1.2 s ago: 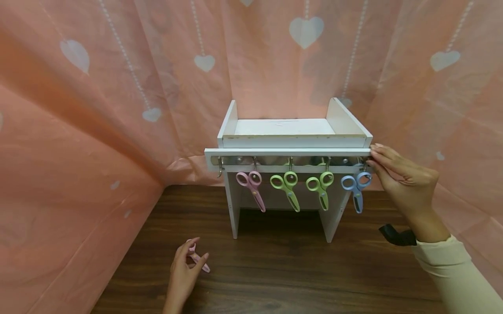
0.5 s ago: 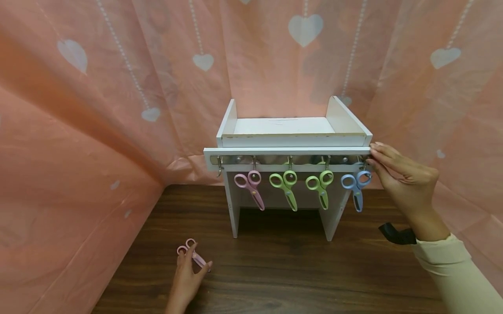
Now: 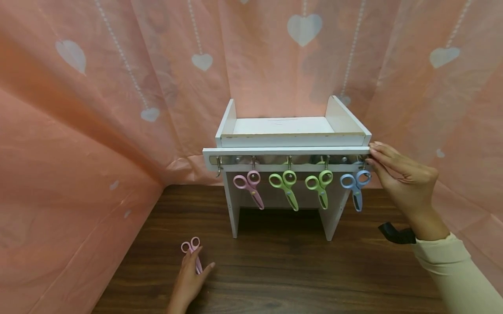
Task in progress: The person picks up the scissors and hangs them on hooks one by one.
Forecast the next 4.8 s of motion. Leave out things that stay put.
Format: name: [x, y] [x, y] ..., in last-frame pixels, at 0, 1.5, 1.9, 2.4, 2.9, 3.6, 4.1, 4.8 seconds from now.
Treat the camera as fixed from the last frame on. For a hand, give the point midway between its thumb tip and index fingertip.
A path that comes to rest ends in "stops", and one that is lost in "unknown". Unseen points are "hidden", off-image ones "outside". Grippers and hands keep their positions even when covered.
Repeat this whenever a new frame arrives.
pink scissors: [194, 253] [197, 249] [199, 247] [196, 246] [198, 243] [199, 232] [199, 228] [199, 223]
left hand: [212, 255] [195, 262] [197, 261] [196, 260] [198, 257] [202, 244] [202, 240] [203, 235]

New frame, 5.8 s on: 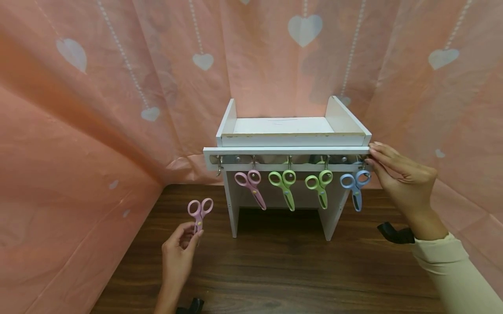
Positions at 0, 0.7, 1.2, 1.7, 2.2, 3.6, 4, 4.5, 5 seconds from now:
pink scissors: [199, 216] [199, 214] [201, 211] [203, 209] [206, 201] [213, 194] [214, 193] [217, 191] [218, 188]
left hand: [206, 229] [206, 226] [209, 224] [212, 221] [216, 215] [222, 207] [224, 205] [228, 203] [233, 207]

